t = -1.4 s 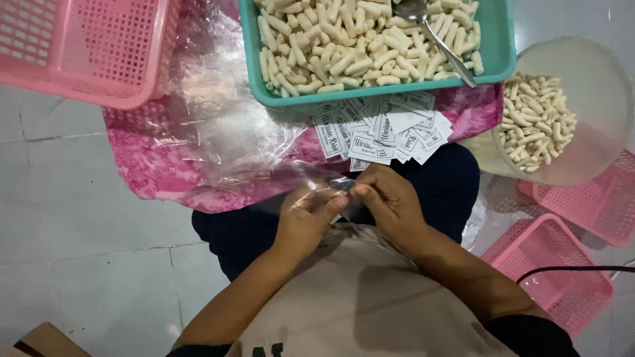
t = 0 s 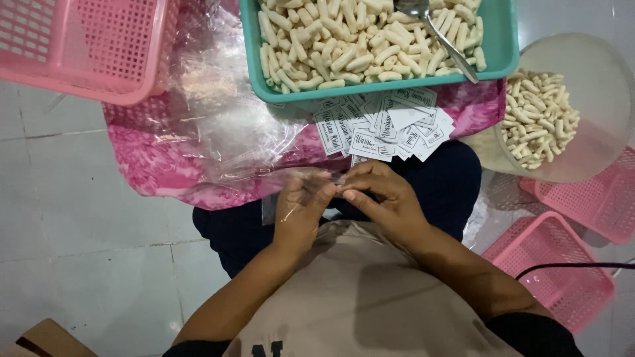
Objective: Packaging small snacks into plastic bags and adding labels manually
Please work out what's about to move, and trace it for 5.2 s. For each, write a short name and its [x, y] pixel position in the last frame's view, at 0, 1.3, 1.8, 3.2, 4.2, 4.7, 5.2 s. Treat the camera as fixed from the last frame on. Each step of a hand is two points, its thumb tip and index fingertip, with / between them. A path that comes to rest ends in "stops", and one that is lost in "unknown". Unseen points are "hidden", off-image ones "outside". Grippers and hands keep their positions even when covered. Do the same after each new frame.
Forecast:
small clear plastic snack bag: [306, 193] [308, 192] [321, 188] [314, 187] [256, 160] [272, 137] [262, 106]
metal spoon: [442, 39] [442, 39] [442, 39] [442, 39] [435, 38] [451, 9] [410, 68]
left hand: [335, 189]/[329, 178] [302, 173]/[305, 172] [313, 187]/[308, 142] [288, 164]/[297, 162] [203, 131]/[217, 137] [216, 100]/[230, 108] [190, 72]/[208, 68]
right hand: [347, 195]/[341, 190] [351, 199]/[334, 207] [348, 195]/[332, 188] [334, 205]/[319, 180] [448, 70]/[454, 51] [478, 10]/outside [448, 52]/[448, 49]

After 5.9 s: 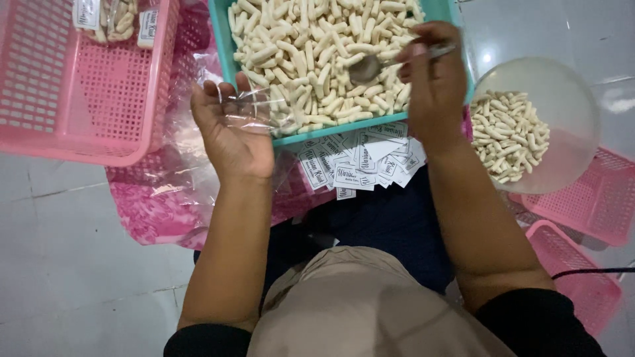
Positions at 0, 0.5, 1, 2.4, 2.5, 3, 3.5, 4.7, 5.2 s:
small clear plastic snack bag: [256, 110] [268, 94] [266, 80] [285, 70] [282, 69] [268, 65] [268, 65] [263, 64] [258, 65]
metal spoon: [399, 60] [371, 59] [384, 35] [325, 69] [329, 69] [379, 55] [384, 50] [376, 66] [357, 62]
left hand: [193, 91]/[208, 91] [204, 75]/[216, 74] [204, 64]/[226, 58] [227, 54]/[250, 58] [231, 55]/[248, 57] [210, 57]/[225, 59] [208, 58]/[226, 60] [201, 59]/[218, 59] [196, 62]/[214, 61]
right hand: [419, 43]/[416, 29] [396, 46]/[398, 35] [426, 13]/outside [354, 86]/[354, 73] [361, 85]/[361, 71] [398, 38]/[393, 20] [425, 32]/[430, 16] [396, 37]/[392, 23] [369, 43]/[369, 36]

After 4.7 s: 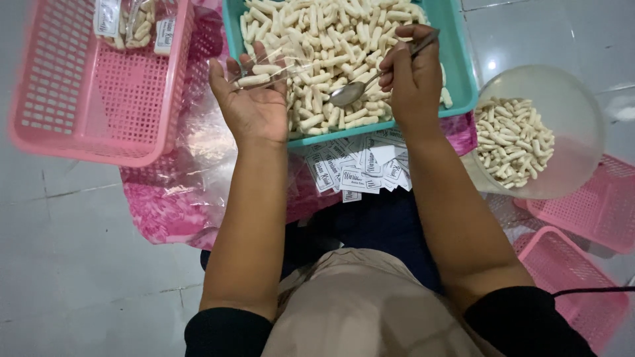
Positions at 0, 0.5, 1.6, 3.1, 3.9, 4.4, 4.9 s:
small clear plastic snack bag: [272, 69] [267, 71] [287, 68] [279, 70] [283, 70] [282, 71] [286, 74]
metal spoon: [382, 72] [363, 68] [378, 45] [394, 23] [388, 43] [397, 47] [386, 54]
left hand: [212, 65]/[228, 64] [207, 67]/[224, 66] [226, 71]/[247, 66] [216, 71]/[235, 67] [225, 70]/[244, 64] [222, 71]/[244, 65] [228, 72]/[250, 66]
right hand: [402, 44]/[399, 31] [375, 50]/[375, 43] [386, 33]/[392, 17] outside [409, 33]/[415, 19] [435, 39]/[445, 16] [422, 47]/[430, 26]

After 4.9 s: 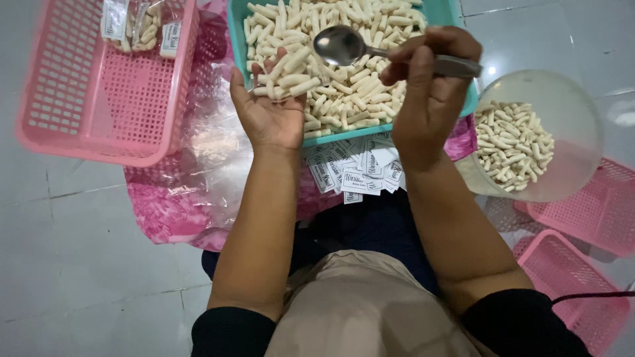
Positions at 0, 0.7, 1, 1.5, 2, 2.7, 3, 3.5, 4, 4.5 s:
small clear plastic snack bag: [290, 75] [284, 82] [301, 85] [358, 39] [356, 55] [337, 88] [263, 63] [270, 75] [273, 78] [293, 80]
metal spoon: [391, 55] [391, 91] [375, 89] [375, 89] [375, 89] [375, 89] [375, 89] [385, 71] [363, 73] [416, 4]
left hand: [233, 73]/[254, 67] [225, 79]/[244, 72] [246, 80]/[268, 64] [265, 91]/[281, 71] [255, 106]/[257, 84] [301, 109]/[301, 83] [233, 102]/[254, 83] [246, 104]/[241, 82] [245, 106]/[245, 82] [263, 109]/[258, 82]
right hand: [424, 49]/[433, 29] [394, 90]/[415, 65] [340, 128]/[354, 87] [380, 57]/[388, 49] [376, 59]/[384, 53] [371, 79]/[384, 50] [401, 90]/[410, 78] [400, 67]/[408, 45] [398, 46]/[393, 43] outside

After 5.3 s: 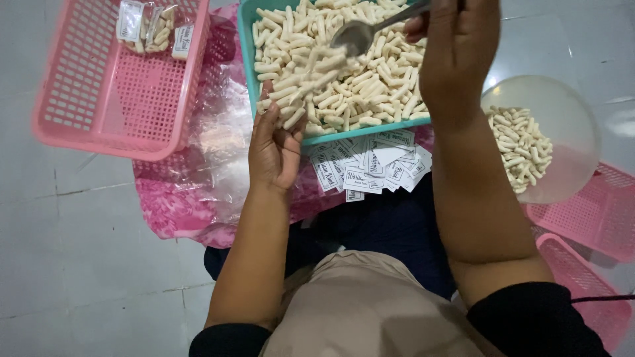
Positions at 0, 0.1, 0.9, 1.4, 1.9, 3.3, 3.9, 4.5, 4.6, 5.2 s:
small clear plastic snack bag: [306, 81] [309, 85] [303, 85] [303, 85] [307, 99] [311, 101] [306, 96] [285, 99] [294, 108] [358, 209]
metal spoon: [397, 18] [388, 29] [395, 33] [403, 37] [392, 55] [392, 58] [416, 49] [407, 57] [396, 81] [384, 106]
left hand: [276, 109]/[271, 83] [279, 109]/[275, 82] [279, 110]/[275, 83] [277, 111]/[273, 83] [281, 114]/[284, 86] [294, 116]/[307, 96] [298, 122]/[295, 99] [261, 125]/[279, 100] [267, 133]/[288, 110] [339, 220]/[341, 199]
right hand: outside [427, 1]/outside [426, 14]/[422, 3] [437, 19]/[435, 5] [433, 28]/[431, 15] [448, 32]/[447, 18] [432, 44]/[436, 39] [444, 55]/[441, 47] [420, 84]/[423, 70] [376, 198]/[384, 189]

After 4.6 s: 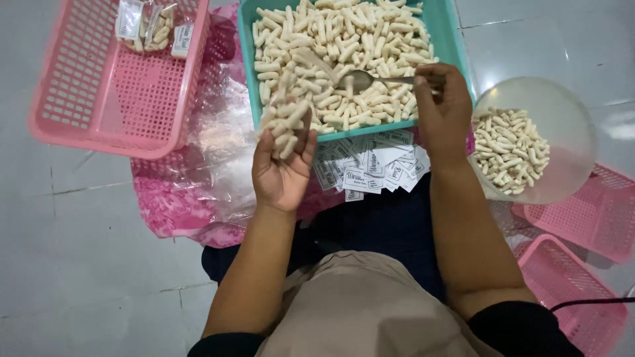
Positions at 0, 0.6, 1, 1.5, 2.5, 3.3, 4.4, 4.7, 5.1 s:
small clear plastic snack bag: [293, 107] [357, 209] [351, 225] [348, 228] [334, 218] [340, 226] [352, 240] [345, 239] [273, 223]
metal spoon: [395, 80] [382, 106] [382, 106] [382, 106] [382, 106] [382, 106] hidden hidden hidden
left hand: [266, 132]/[286, 109] [338, 220]/[339, 199] [341, 238]/[338, 218] [342, 237]/[339, 220] [327, 218]/[334, 213] [352, 237]/[346, 214] [355, 260]/[356, 236] [357, 263]/[356, 236] [291, 226]/[279, 210]
right hand: [418, 83]/[421, 70] [374, 198]/[382, 188] [359, 227]/[357, 214] [356, 225]/[355, 218] [342, 218]/[342, 214] [351, 222]/[353, 217] [361, 245]/[365, 237] [380, 219]/[378, 207] [339, 242]/[336, 236]

